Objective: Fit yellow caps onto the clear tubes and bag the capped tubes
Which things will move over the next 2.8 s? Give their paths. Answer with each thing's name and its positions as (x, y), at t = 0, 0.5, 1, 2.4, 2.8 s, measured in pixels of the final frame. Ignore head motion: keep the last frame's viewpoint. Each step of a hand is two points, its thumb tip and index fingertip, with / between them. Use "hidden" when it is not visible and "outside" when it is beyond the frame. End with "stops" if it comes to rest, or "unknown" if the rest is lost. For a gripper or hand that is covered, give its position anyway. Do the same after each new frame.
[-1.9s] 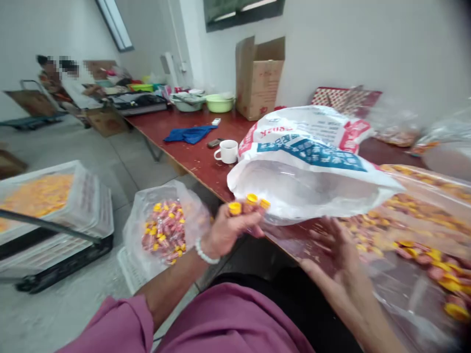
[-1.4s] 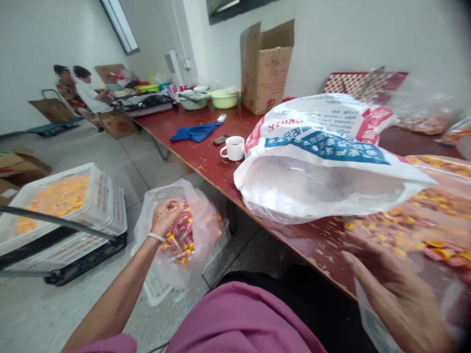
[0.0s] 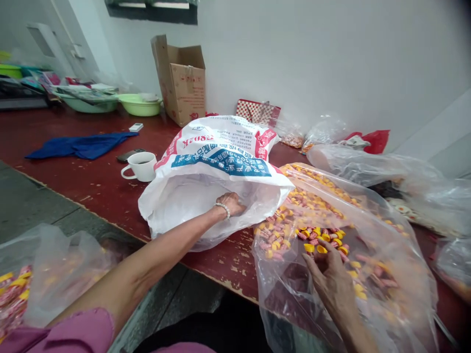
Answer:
yellow cap with pink insert: (311, 249) (292, 238) (256, 258) (258, 284) (247, 273)
clear tube: hidden (234, 221) (246, 271) (254, 293) (242, 282)
left hand: (246, 207)/(238, 207) (241, 230)/(245, 218) (257, 282)/(257, 272) (264, 302)/(269, 296) (262, 310)/(258, 307)
right hand: (307, 253)/(313, 242) (289, 243)/(292, 239) (227, 294)/(251, 256) (282, 331)/(264, 291) (238, 325)/(249, 270)

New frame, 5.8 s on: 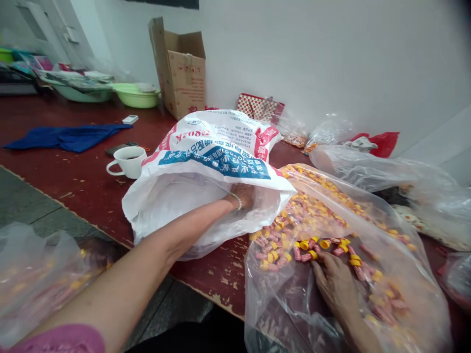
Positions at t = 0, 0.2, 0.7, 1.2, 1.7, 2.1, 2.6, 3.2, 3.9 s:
yellow cap with pink insert: hidden hidden (322, 275) (256, 275) (211, 290) (191, 277) (184, 217) (197, 286) (202, 317)
clear tube: hidden hidden hidden (177, 225) (194, 296) (183, 301) (186, 299) (189, 298) (197, 341)
yellow cap with pink insert: hidden hidden hidden hidden hidden hidden (294, 277) (270, 302) (236, 328)
clear tube: hidden hidden hidden hidden hidden hidden hidden (214, 306) (219, 348)
left hand: (250, 201)/(252, 191) (232, 206)/(233, 199) (190, 225)/(196, 210) (189, 232)/(195, 218) (207, 316)/(213, 302) (201, 287)/(200, 288) (181, 218)/(189, 218) (215, 315)/(222, 294) outside/(234, 352)
right hand: (313, 259)/(311, 257) (298, 269)/(295, 268) (315, 278)/(319, 269) (257, 286)/(263, 265) (203, 318)/(217, 281) (209, 322)/(221, 281) (295, 281)/(289, 270) (275, 313)/(272, 292) outside/(244, 304)

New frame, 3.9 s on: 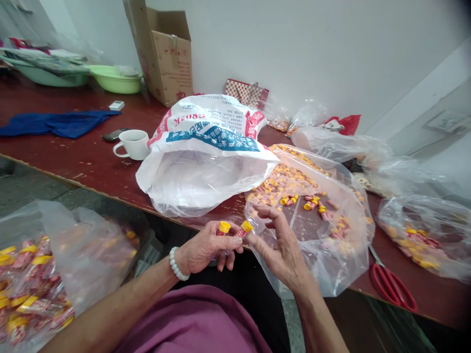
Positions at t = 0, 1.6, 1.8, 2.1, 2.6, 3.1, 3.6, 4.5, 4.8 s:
yellow cap with pink insert: hidden hidden hidden (279, 223) (268, 211) (230, 202) (233, 218) (223, 224) (205, 196)
clear tube: hidden hidden hidden hidden (195, 185) (210, 203) (215, 216) (222, 236) (201, 206)
left hand: (245, 241)/(245, 243) outside (105, 185)/(110, 178) (202, 185)/(209, 185) (198, 189)/(201, 184) (212, 208)/(215, 205) (209, 199)/(218, 203) (234, 227)/(233, 235) (208, 188)/(208, 201)

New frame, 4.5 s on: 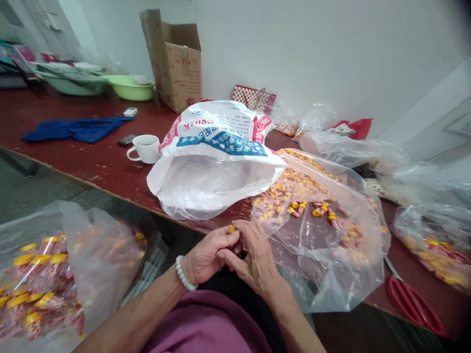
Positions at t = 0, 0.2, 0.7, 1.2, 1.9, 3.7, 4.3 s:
clear plastic bag of capped tubes: (63, 275) (63, 275) (63, 275) (63, 275) (63, 275) outside (21, 281)
yellow cap with pink insert: (232, 229) (214, 201) (219, 187) (224, 194) (218, 189) hidden hidden
clear tube: (230, 241) (210, 210) hidden hidden (214, 192) hidden hidden
left hand: (243, 232)/(242, 241) (217, 192)/(217, 205) (220, 191)/(224, 191) (214, 191)/(227, 197) (222, 198)/(223, 195) (49, 254)/(48, 251) outside
right hand: (219, 256)/(228, 229) (279, 224)/(283, 208) (295, 214)/(291, 209) unknown

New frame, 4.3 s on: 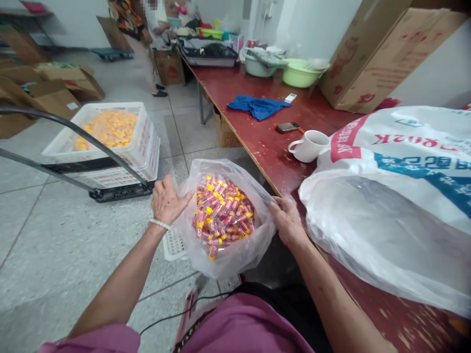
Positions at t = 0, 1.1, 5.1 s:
clear plastic bag of capped tubes: (223, 216) (218, 203) (344, 263)
left hand: (192, 193)/(173, 179) (152, 174)/(126, 151) (428, 227)/(413, 216)
right hand: (268, 201)/(267, 199) (290, 189)/(313, 164) outside

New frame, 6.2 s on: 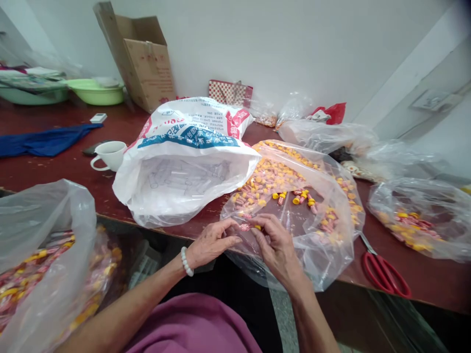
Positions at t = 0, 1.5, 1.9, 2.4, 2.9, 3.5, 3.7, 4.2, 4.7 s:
yellow cap with pink insert: (252, 227) (204, 197) (192, 194) (179, 205) (179, 224) (172, 228) (175, 231) hidden hidden
clear tube: (235, 228) hidden (187, 199) (184, 215) (178, 238) (172, 242) (175, 245) hidden hidden
yellow cap with pink insert: hidden hidden (289, 206) (221, 222) (213, 212) (199, 222) (201, 224) hidden hidden
clear tube: hidden hidden hidden (204, 216) (196, 229) (192, 238) (195, 240) hidden hidden
left hand: (241, 240)/(242, 233) (202, 200)/(204, 200) (200, 200)/(201, 193) (205, 208)/(202, 204) (195, 227)/(206, 231) (197, 231)/(203, 232) (197, 235)/(203, 237) unknown
right hand: (257, 228)/(250, 223) (264, 203)/(261, 202) (285, 206)/(283, 200) (229, 229)/(221, 216) (203, 235)/(212, 209) (183, 255)/(199, 209) (188, 256)/(196, 217) (243, 222)/(243, 219) (239, 204)/(241, 198)

